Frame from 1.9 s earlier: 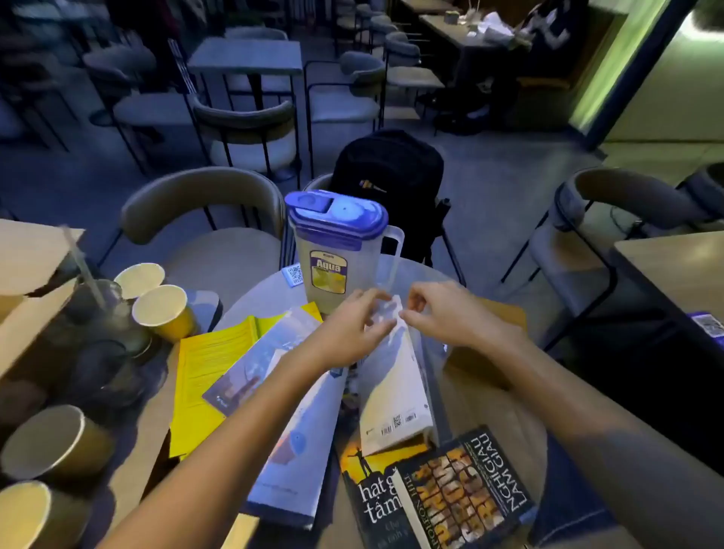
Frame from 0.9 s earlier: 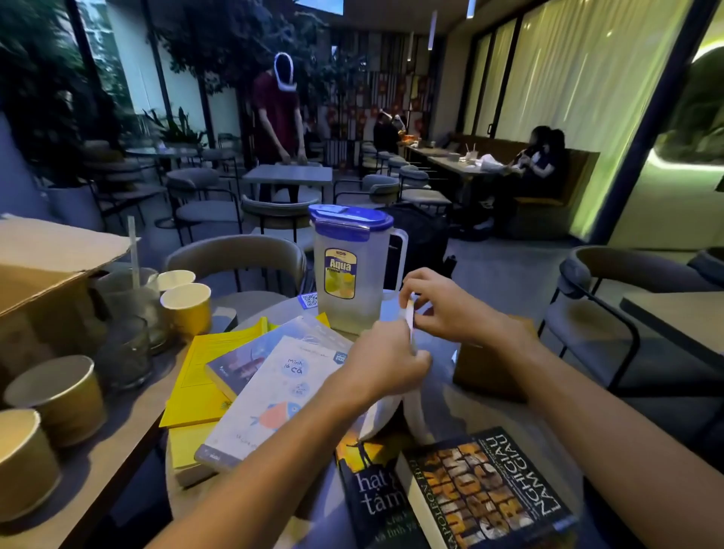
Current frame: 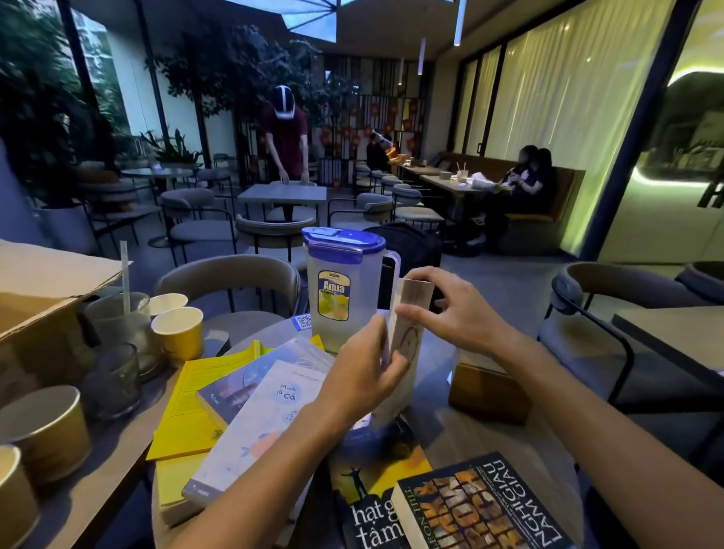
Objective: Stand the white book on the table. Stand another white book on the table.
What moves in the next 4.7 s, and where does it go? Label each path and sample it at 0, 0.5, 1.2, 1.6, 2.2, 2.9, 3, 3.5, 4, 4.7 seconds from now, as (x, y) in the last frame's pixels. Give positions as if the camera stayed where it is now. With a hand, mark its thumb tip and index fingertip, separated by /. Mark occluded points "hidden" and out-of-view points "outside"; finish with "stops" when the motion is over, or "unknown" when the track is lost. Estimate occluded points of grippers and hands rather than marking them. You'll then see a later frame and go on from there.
white book with round emblem: (405, 348) (382, 358) (405, 328) (402, 326) stops
white book with fish drawing: (262, 430) (262, 430) (262, 430) (262, 430) (262, 430) (262, 430) (262, 430) (266, 446) (294, 421) (415, 336)
left hand: (407, 348)/(398, 345) (369, 306)/(371, 290) (400, 295)/(397, 286) (394, 308)/(401, 273) (396, 301)/(401, 268) (350, 334)/(338, 332) (328, 355)/(320, 345) (296, 383)/(282, 350) (297, 327)/(292, 342) (415, 305)/(397, 301)
right hand: (399, 304)/(402, 278) (403, 306)/(397, 287) (427, 277)/(415, 272) (420, 275)/(408, 264) (414, 277)/(403, 263) (394, 300)/(382, 292) (367, 333)/(360, 327) (308, 404)/(328, 396) (338, 340)/(340, 335) (442, 282)/(428, 273)

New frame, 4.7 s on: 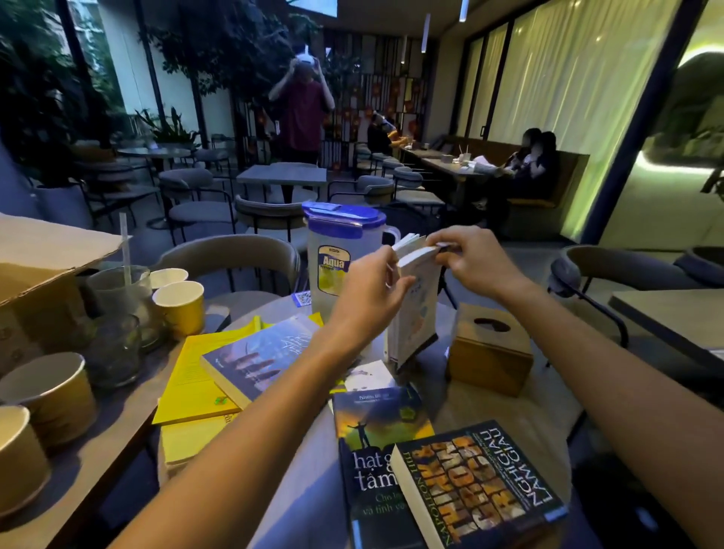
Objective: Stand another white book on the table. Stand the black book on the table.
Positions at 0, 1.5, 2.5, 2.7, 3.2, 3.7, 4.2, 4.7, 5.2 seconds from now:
white book with fish drawing: (414, 303) (406, 297) (401, 303) (398, 312) stops
black book with sunset cover: (382, 458) (382, 458) (382, 458) (382, 458) (388, 467) (383, 416) (422, 306) (418, 312) (416, 305)
left hand: (415, 277)/(397, 274) (395, 301)/(385, 286) (367, 320)/(358, 317) (367, 367)/(357, 360) (383, 435)/(361, 393) (358, 345)/(357, 343) (407, 270)/(398, 259) (415, 292)/(404, 277) (413, 308)/(398, 306)
right hand: (442, 256)/(428, 248) (385, 296)/(428, 233) (389, 271)/(402, 226) (380, 330)/(382, 324) (388, 403)/(389, 382) (404, 339)/(403, 335) (440, 239)/(437, 232) (438, 258)/(431, 248) (434, 270)/(424, 240)

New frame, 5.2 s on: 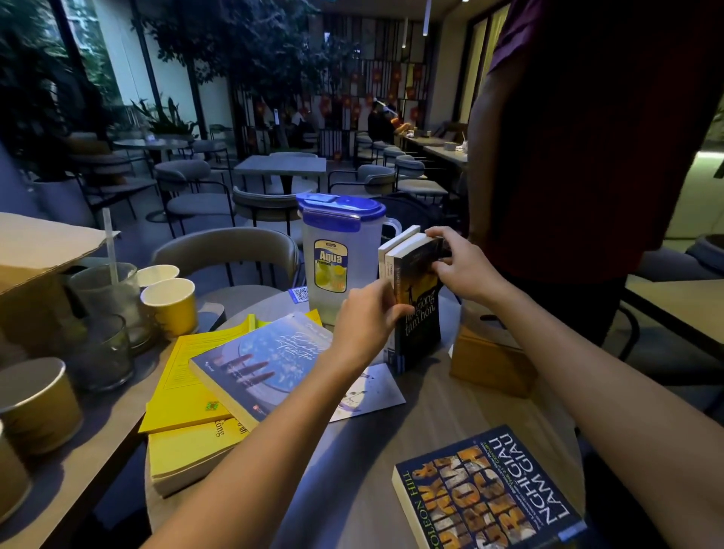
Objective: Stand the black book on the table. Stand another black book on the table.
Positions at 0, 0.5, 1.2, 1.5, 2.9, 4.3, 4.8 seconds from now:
black book with sunset cover: (417, 303) (426, 325) stops
black book with gold lettering: (484, 494) (484, 494) (483, 498) (483, 504) (415, 402) (426, 327) (423, 329)
left hand: (414, 305)/(399, 303) (379, 306)/(369, 323) (473, 462)/(444, 438) (476, 494)/(444, 450) (431, 312)/(415, 317) (417, 300)/(424, 279) (409, 306)/(416, 276)
right hand: (436, 264)/(426, 231) (437, 230)/(429, 205) (463, 436)/(470, 414) (470, 475)/(467, 436) (396, 440)/(432, 303) (409, 317)/(428, 264) (418, 318)/(424, 265)

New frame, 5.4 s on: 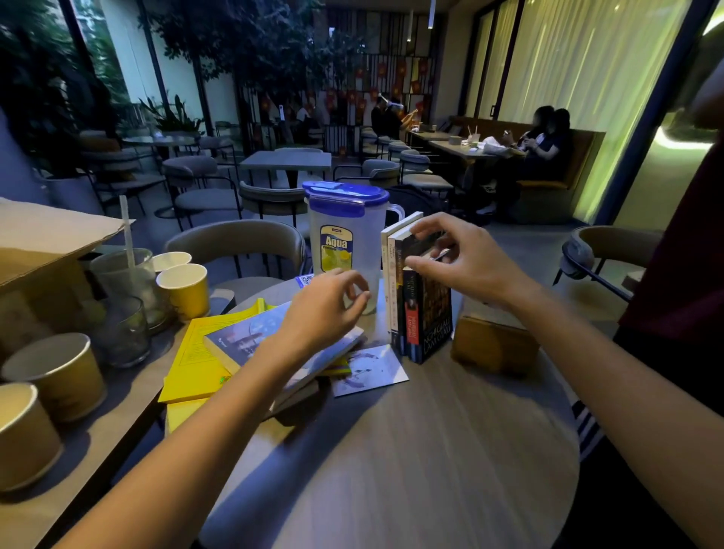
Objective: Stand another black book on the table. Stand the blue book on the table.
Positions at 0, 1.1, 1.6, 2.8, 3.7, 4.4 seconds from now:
blue book: hidden (285, 348) (280, 344) (428, 300) (439, 296) (438, 290)
left hand: (370, 291)/(367, 290) (282, 354)/(254, 311) (256, 326)/(258, 320) (417, 323)/(414, 298) (442, 315)/(414, 309) (420, 292)/(396, 312)
right hand: (409, 261)/(413, 232) (312, 326)/(328, 309) (321, 270)/(317, 263) (463, 236)/(436, 220) (456, 245)/(444, 232) (453, 217)/(437, 201)

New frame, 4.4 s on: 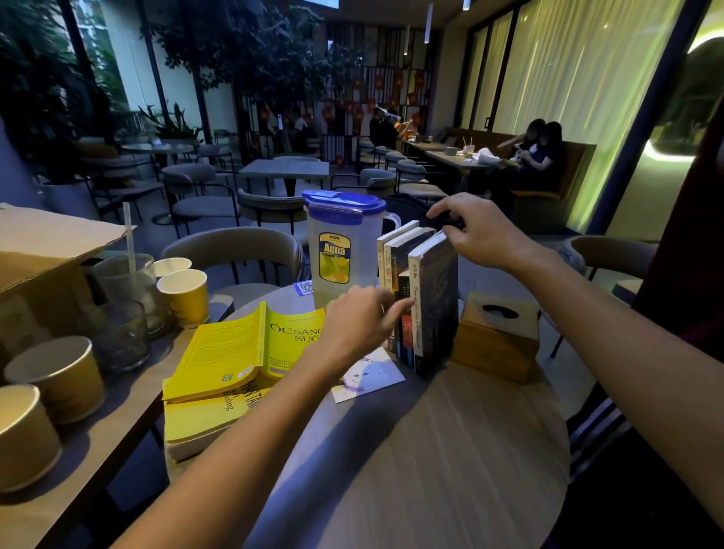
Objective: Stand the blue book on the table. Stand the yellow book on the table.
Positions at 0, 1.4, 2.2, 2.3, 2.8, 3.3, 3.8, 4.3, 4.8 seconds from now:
thin yellow book: (251, 348) (274, 285) (360, 308) (391, 286) (451, 293) (445, 308) (445, 322) (443, 319) (433, 329)
left hand: (415, 298)/(392, 317) (252, 288)/(259, 295) (333, 305)/(348, 284) (364, 290)/(379, 269) (447, 317)/(441, 297) (445, 329)/(425, 298) (419, 298)/(419, 244) (425, 296)/(426, 252) (360, 299)/(356, 264)
right hand: (446, 226)/(431, 211) (297, 290)/(308, 276) (399, 286)/(385, 270) (430, 264)/(412, 243) (480, 276)/(455, 251) (464, 291)/(458, 267) (425, 299)/(431, 251) (421, 312)/(435, 250) (372, 297)/(377, 249)

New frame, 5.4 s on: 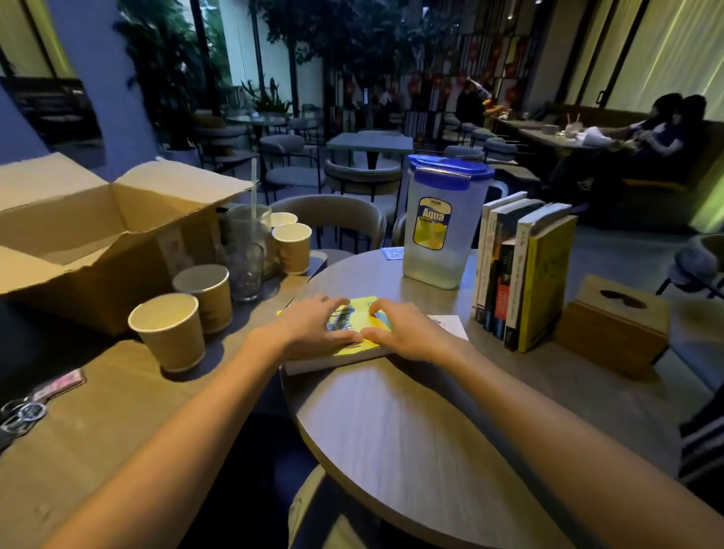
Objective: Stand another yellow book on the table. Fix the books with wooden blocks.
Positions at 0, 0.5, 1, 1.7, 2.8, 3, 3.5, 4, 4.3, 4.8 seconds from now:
thick yellow book: (345, 331) (333, 350) (422, 266) (575, 267) (569, 286) (572, 287) (576, 280) stops
wooden tissue box: (612, 325) (612, 325) (612, 325) (612, 325) (612, 325) (612, 325) (641, 331) (631, 330) (625, 320) (611, 313)
left hand: (360, 336)/(349, 298) (351, 315)/(331, 317) (387, 218)/(396, 225) (572, 260)/(563, 230) (554, 267)/(559, 235) (552, 271)/(552, 237) (470, 271)/(457, 261) (555, 300)/(500, 232) (568, 299)/(506, 227) (567, 292)/(509, 223)
right hand: (364, 329)/(371, 309) (373, 328)/(367, 304) (458, 215)/(457, 190) (615, 207)/(598, 188) (582, 259)/(581, 217) (585, 264)/(599, 218) (585, 316)/(603, 296) (579, 320)/(590, 290) (579, 318)/(581, 290) (577, 309)/(572, 288)

